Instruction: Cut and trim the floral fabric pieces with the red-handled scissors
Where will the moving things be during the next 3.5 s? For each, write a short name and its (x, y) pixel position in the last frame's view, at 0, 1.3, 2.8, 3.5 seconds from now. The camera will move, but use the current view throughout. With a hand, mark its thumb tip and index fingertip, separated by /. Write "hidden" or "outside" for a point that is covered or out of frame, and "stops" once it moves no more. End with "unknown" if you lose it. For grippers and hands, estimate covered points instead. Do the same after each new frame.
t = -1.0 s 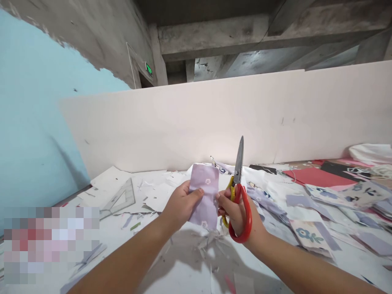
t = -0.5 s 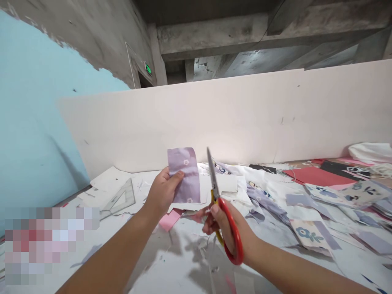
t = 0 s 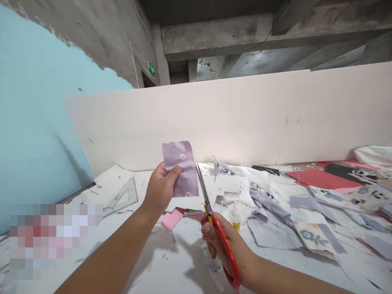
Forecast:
red and yellow handled scissors: (212, 222) (201, 243) (222, 245) (222, 245)
small purple fabric piece: (181, 168) (184, 176) (215, 220) (219, 218)
left hand: (180, 166)/(180, 164) (179, 168)/(176, 165) (212, 196)/(204, 208) (213, 201)/(207, 214)
right hand: (205, 219)/(203, 228) (208, 254)/(209, 247) (216, 198)/(225, 211) (218, 195)/(222, 208)

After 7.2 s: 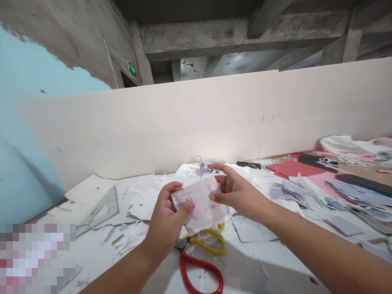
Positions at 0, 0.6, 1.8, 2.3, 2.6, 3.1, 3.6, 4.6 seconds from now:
red and yellow handled scissors: (197, 254) (197, 254) (185, 250) (187, 225) (195, 222) (195, 217) (193, 223) (195, 223)
cream fabric piece with blue flowers: (200, 204) (187, 190) (159, 174) (131, 165) (128, 166) (135, 169) (140, 173) (146, 178)
left hand: (193, 198)/(180, 186) (180, 185)/(181, 178) (157, 171)/(160, 166) (140, 160)/(142, 156) (150, 168)/(149, 165) (158, 175)/(156, 179) (160, 177)/(160, 180) (168, 181)/(167, 180)
right hand: (210, 196)/(206, 173) (224, 181)/(214, 173) (203, 268)/(201, 252) (188, 247)/(200, 228) (193, 221)/(203, 224) (195, 221)/(199, 213) (198, 239)/(196, 219) (196, 222)/(197, 220)

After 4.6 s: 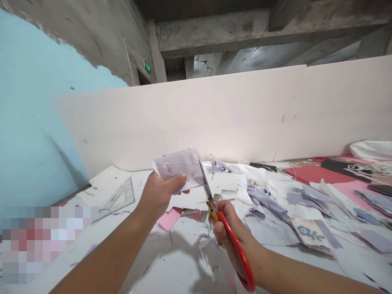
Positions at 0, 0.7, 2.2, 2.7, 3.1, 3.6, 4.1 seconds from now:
red and yellow handled scissors: (217, 216) (246, 180) (261, 182) (231, 200) (225, 232) (230, 196) (221, 206)
cream fabric piece with blue flowers: (179, 168) (204, 199) (226, 198) (172, 168) (139, 164) (151, 163) hidden
small clear glue bottle: (235, 216) (235, 216) hidden hidden hidden (224, 213) (219, 222)
left hand: (186, 175)/(185, 174) (195, 182)/(194, 170) (226, 218)/(225, 219) (178, 180)/(173, 178) (151, 173)/(147, 170) (160, 175)/(155, 173) unknown
right hand: (215, 216)/(213, 215) (225, 193)/(237, 176) (241, 180)/(246, 172) (240, 230)/(223, 197) (244, 247)/(213, 221) (228, 223)/(215, 197) (223, 240)/(213, 205)

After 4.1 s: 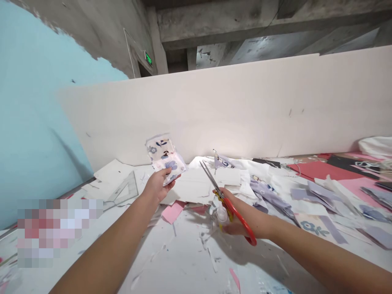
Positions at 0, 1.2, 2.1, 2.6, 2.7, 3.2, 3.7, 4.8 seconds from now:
red and yellow handled scissors: (224, 200) hidden (233, 186) (241, 168) (247, 176) (241, 175) (217, 201) (220, 207)
cream fabric piece with blue flowers: hidden (165, 140) (170, 141) (184, 154) (197, 168) (173, 162) (158, 162) (173, 169)
small clear glue bottle: (222, 216) hidden (225, 261) stops

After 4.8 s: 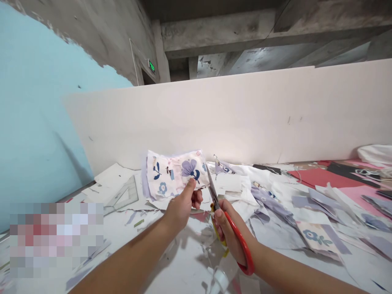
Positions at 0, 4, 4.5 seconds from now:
red and yellow handled scissors: (222, 214) (227, 205) hidden
cream fabric piece with blue flowers: (175, 175) (186, 190) (191, 193)
left hand: (193, 177)/(200, 200) (209, 194)/(209, 219) (214, 198)/(212, 224)
right hand: (216, 208)/(215, 216) (219, 195)/(221, 196) unknown

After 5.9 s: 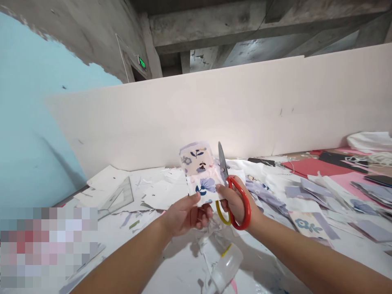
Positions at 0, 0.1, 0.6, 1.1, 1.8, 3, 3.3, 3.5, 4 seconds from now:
red and yellow handled scissors: (228, 188) (227, 188) (220, 191) (220, 193) (215, 201) stops
cream fabric piece with blue flowers: (201, 171) (199, 172) (179, 163) (174, 160) (170, 156) (174, 158) (173, 160) (178, 162) (179, 166)
left hand: (201, 191)/(207, 205) (204, 194)/(206, 206) (187, 182)/(187, 187) (182, 178)/(183, 183) (183, 176)/(182, 184) (187, 179)/(183, 190) (186, 180)/(184, 191) (188, 183)/(184, 195) (190, 184)/(190, 197)
right hand: (216, 183)/(224, 186) (216, 182)/(224, 185) (210, 187)/(219, 183) (213, 185)/(218, 190) (211, 195)/(214, 202) (210, 199)/(214, 208) stops

